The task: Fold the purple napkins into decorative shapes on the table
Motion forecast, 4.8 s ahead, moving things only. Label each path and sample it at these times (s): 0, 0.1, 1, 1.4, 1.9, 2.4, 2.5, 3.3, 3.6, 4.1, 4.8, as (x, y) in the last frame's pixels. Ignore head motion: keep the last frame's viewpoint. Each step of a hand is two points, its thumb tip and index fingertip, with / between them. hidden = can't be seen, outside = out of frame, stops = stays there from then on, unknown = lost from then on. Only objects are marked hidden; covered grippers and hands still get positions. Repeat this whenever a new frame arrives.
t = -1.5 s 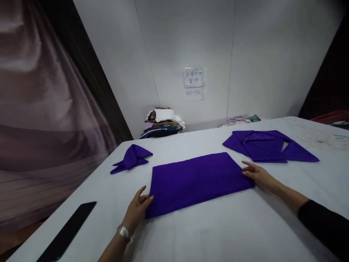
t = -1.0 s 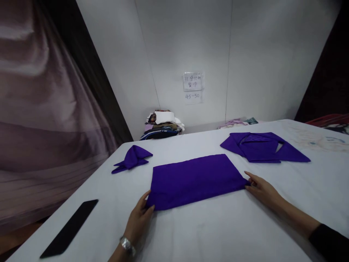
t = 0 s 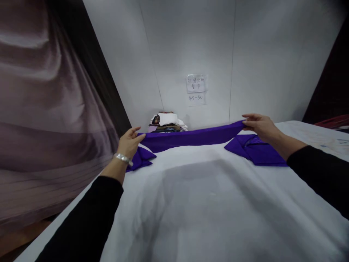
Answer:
purple cloth napkin: (194, 137) (194, 149) (197, 181) (199, 182) (195, 184) (195, 182) (195, 181) (196, 182) (196, 182) (197, 181) (217, 178)
left hand: (148, 134)/(142, 127) (150, 151)/(145, 143) (185, 188)/(182, 178) (170, 191)/(163, 182) (186, 171)/(180, 165) (178, 172)/(170, 167) (185, 177)/(178, 169) (181, 194)/(175, 184) (155, 194)/(150, 192) (160, 188)/(158, 191) (225, 161)/(223, 161)
right hand: (243, 121)/(241, 116) (245, 136)/(243, 130) (206, 193)/(201, 180) (239, 182)/(236, 171) (190, 175)/(191, 165) (208, 169)/(211, 160) (201, 176)/(202, 165) (212, 198)/(208, 181) (231, 183)/(231, 171) (208, 193)/(206, 179) (236, 160)/(221, 163)

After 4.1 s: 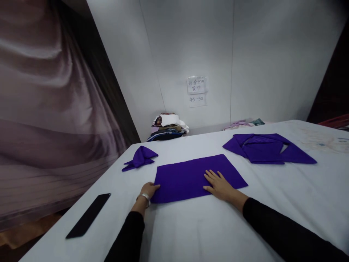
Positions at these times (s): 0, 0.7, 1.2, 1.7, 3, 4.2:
purple cloth napkin: (195, 178) (214, 174) (213, 173) (217, 173) (215, 170) (215, 174)
left hand: (161, 183)/(159, 185) (221, 159)/(220, 159) (206, 176)/(203, 168) (213, 182)/(207, 172) (215, 185)/(208, 173) unknown
right hand: (205, 188)/(203, 175) (231, 158)/(218, 161) (224, 166)/(221, 159) (229, 166)/(229, 159) (202, 176)/(199, 166) (212, 164)/(211, 156)

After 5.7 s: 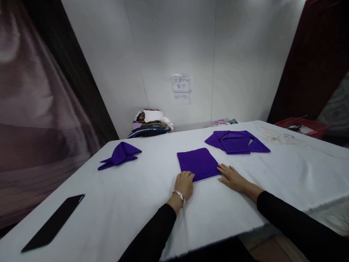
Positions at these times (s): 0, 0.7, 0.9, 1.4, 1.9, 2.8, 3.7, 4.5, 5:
purple cloth napkin: (197, 163) (188, 175) (189, 176) (191, 179) (191, 179) (190, 176) (186, 174) stops
left hand: (192, 182)/(195, 176) (159, 184)/(166, 182) (166, 179)/(168, 174) (177, 182)/(171, 173) (177, 182)/(171, 174) (177, 181)/(171, 172) (164, 187)/(168, 185) (174, 199)/(177, 194) (184, 191)/(178, 178)
right hand: (219, 179)/(216, 168) (202, 203)/(195, 190) (184, 183)/(179, 172) (169, 169)/(168, 162) (172, 168)/(171, 158) (205, 161)/(203, 157) (210, 170)/(208, 169) (207, 175)/(206, 177) (173, 178)/(167, 171)

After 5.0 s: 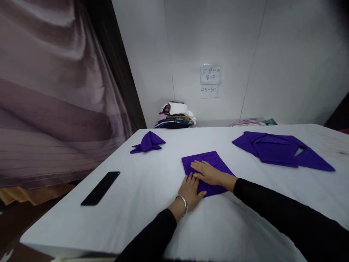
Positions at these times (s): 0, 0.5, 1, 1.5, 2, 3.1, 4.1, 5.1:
purple cloth napkin: (208, 172) (207, 173) (206, 177) (206, 177) (208, 174) (206, 170) (199, 174) (196, 172)
left hand: (206, 191)/(200, 176) (206, 192)/(200, 177) (192, 162)/(185, 156) unknown
right hand: (195, 175)/(190, 166) (184, 166)/(182, 158) (186, 164)/(182, 157) (201, 157)/(200, 150) (227, 156)/(224, 152) (242, 191)/(232, 176) (214, 173)/(215, 175) (202, 162)/(200, 163)

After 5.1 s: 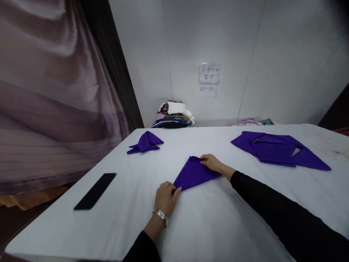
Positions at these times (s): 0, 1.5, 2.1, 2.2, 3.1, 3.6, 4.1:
purple cloth napkin: (195, 173) (195, 173) (194, 172) (194, 172) (196, 170) (194, 168) (195, 166)
left hand: (179, 187)/(177, 193) (172, 190)/(173, 191) (169, 189)/(171, 191) (173, 185)/(173, 182) (200, 173)/(193, 164) (198, 173)/(193, 164) (197, 174)/(191, 164)
right hand: (202, 163)/(199, 163) (199, 162)/(198, 157) (198, 161)/(197, 157) (198, 162)/(197, 157) (216, 155)/(215, 154) (196, 169)/(193, 162) (190, 162)/(189, 154)

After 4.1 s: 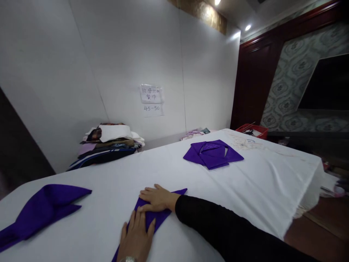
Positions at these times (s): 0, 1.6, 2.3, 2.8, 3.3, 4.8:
purple cloth napkin: (148, 212) (148, 215) (145, 221) (147, 220) (147, 220) (148, 225)
right hand: (139, 212)/(137, 197) (143, 226)/(137, 208) (141, 229)/(138, 207) (144, 225)/(139, 208) (150, 218)/(143, 206) (148, 230)/(144, 213)

